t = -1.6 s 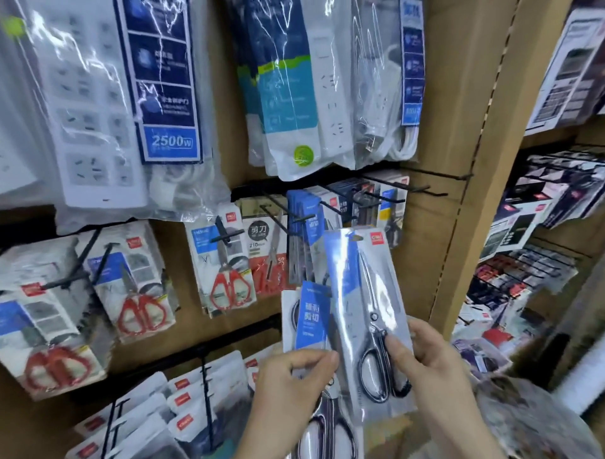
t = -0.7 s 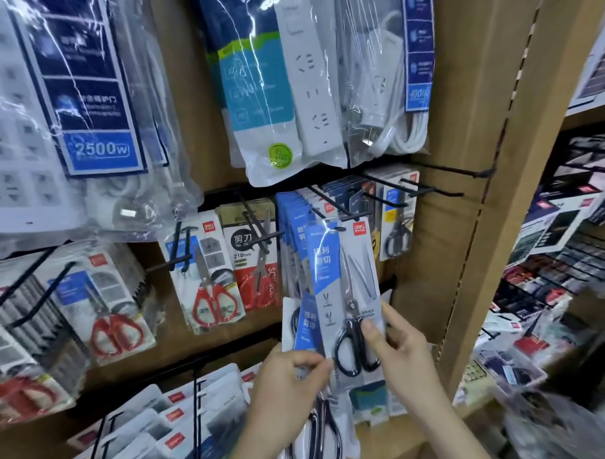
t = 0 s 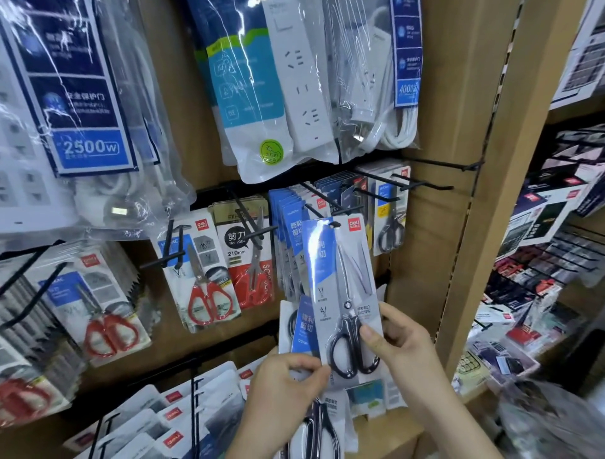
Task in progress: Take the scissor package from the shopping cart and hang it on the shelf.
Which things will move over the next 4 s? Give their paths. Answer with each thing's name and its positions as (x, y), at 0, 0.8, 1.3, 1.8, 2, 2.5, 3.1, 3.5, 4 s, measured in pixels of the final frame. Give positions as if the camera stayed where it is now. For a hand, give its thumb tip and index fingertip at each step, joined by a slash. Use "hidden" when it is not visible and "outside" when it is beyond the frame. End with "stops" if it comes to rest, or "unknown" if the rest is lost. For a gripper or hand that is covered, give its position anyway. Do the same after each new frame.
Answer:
blue-white pack of black scissors: (344, 301) (315, 257) (306, 254) stops
blue-white pack of non-stick scissors: hidden hidden (338, 359) (312, 350) (332, 342) (357, 326) (334, 347) (352, 331) (343, 292)
blue-white pack of non-stick scissors: hidden hidden hidden hidden (293, 407) (335, 421) (296, 420) (329, 387) (350, 401)
blue-white pack of black scissors: (317, 396) (288, 380) (298, 365) (264, 371) (237, 377) (285, 403) (258, 398) (275, 365) (305, 372)
left hand: (330, 366)/(330, 378) (288, 356)/(272, 320) (287, 341)/(259, 314) (257, 356)/(213, 316) (230, 358)/(189, 306) (294, 380)/(299, 366) (274, 359)/(283, 360) (285, 326)/(288, 326) (323, 334)/(325, 334)
right hand: (361, 329)/(356, 303) (328, 302)/(331, 269) (326, 356)/(317, 352) (339, 348)/(351, 373) (361, 339)/(348, 336) (363, 346)/(386, 350) (370, 341)/(372, 292) (366, 320)/(363, 331) (358, 288)/(354, 300)

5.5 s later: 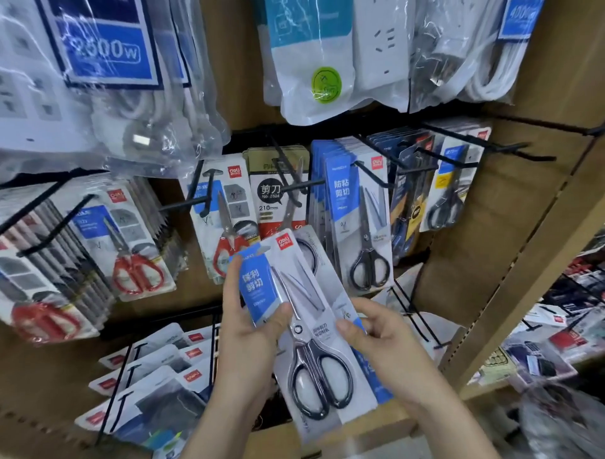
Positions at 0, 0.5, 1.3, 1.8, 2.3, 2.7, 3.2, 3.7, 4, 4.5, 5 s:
blue-white pack of non-stick scissors: (345, 312) (361, 340) (332, 262) (407, 303) (391, 278) (379, 249) (363, 218) (371, 215) stops
blue-white pack of black scissors: (304, 333) (263, 322) (328, 362) (320, 376) (331, 379) (345, 361) (331, 348) (339, 339) (351, 318) (397, 301) (391, 274)
left hand: (289, 304)/(247, 250) (257, 328)/(267, 320) (308, 343)/(319, 333) (318, 348)/(316, 330) (330, 335)/(353, 326) (345, 304)/(350, 317) (314, 311)/(328, 307) (314, 293)/(306, 252) (326, 283)/(269, 229) (365, 238)/(379, 235) (360, 202)/(372, 212)
right hand: (334, 317)/(317, 301) (372, 316)/(404, 323) (363, 322)/(349, 322) (437, 292)/(415, 303) (413, 272)/(397, 286) (377, 292)/(379, 266) (369, 262)/(383, 264) (366, 306)/(356, 306) (371, 344)/(365, 333) (410, 339)/(398, 324) (404, 306)/(393, 296)

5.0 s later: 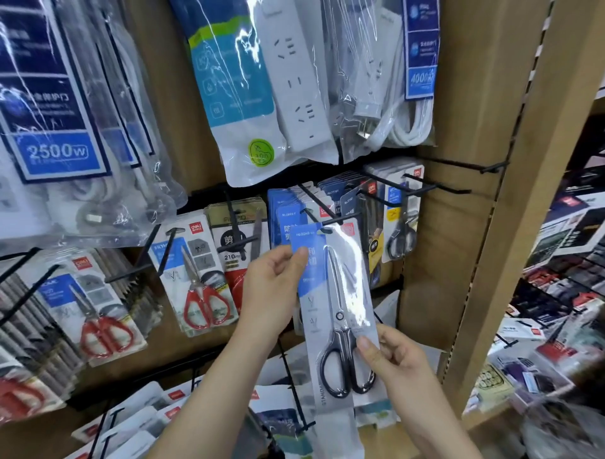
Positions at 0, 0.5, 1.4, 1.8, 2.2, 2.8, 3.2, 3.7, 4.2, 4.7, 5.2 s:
blue-white pack of black scissors: (337, 312) (318, 280) (322, 275) (318, 263) stops
left hand: (304, 247)/(316, 255) (307, 279)/(307, 281) (278, 258)/(279, 254) (307, 350)/(301, 304) outside outside outside outside outside outside outside
right hand: (357, 341)/(347, 332) (342, 305)/(354, 276) (345, 292)/(349, 270) (353, 344)/(359, 305) outside outside outside outside outside outside outside

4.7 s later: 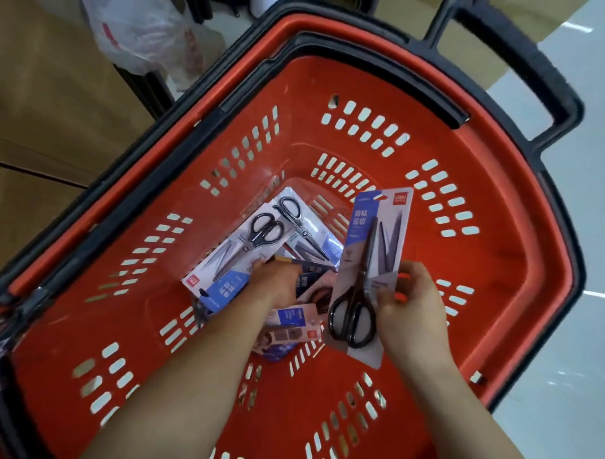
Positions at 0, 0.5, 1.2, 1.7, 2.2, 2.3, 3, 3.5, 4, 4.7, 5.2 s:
blue-white pack of non-stick scissors: (369, 274) (478, 313) hidden hidden hidden hidden hidden hidden hidden hidden hidden
dark scissors pack with yellow label: (298, 279) (278, 297) hidden hidden hidden hidden hidden hidden hidden hidden hidden
left hand: (303, 294)/(303, 276) (276, 279)/(275, 273) unknown
right hand: (384, 287)/(382, 264) (519, 379)/(456, 340) unknown

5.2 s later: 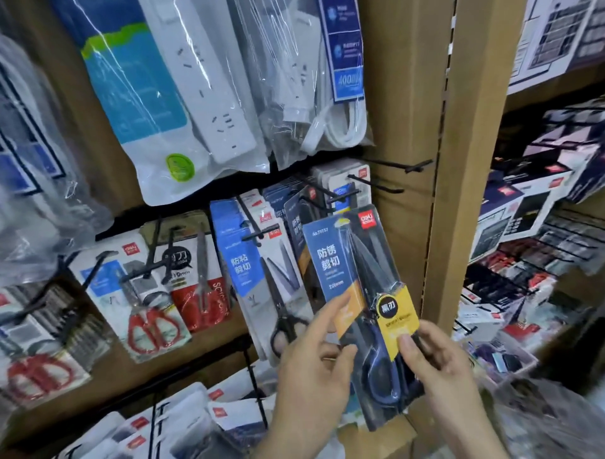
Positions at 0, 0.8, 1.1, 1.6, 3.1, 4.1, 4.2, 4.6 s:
dark scissors pack with yellow label: (371, 314) (326, 261) (315, 251) (315, 241) stops
left hand: (353, 340)/(350, 286) (281, 329)/(282, 296) (278, 325)/(279, 290) (310, 377)/(325, 368) outside outside outside outside
right hand: (398, 328)/(389, 330) (344, 273)/(348, 279) (333, 272)/(334, 270) (411, 349)/(402, 341) outside outside outside outside

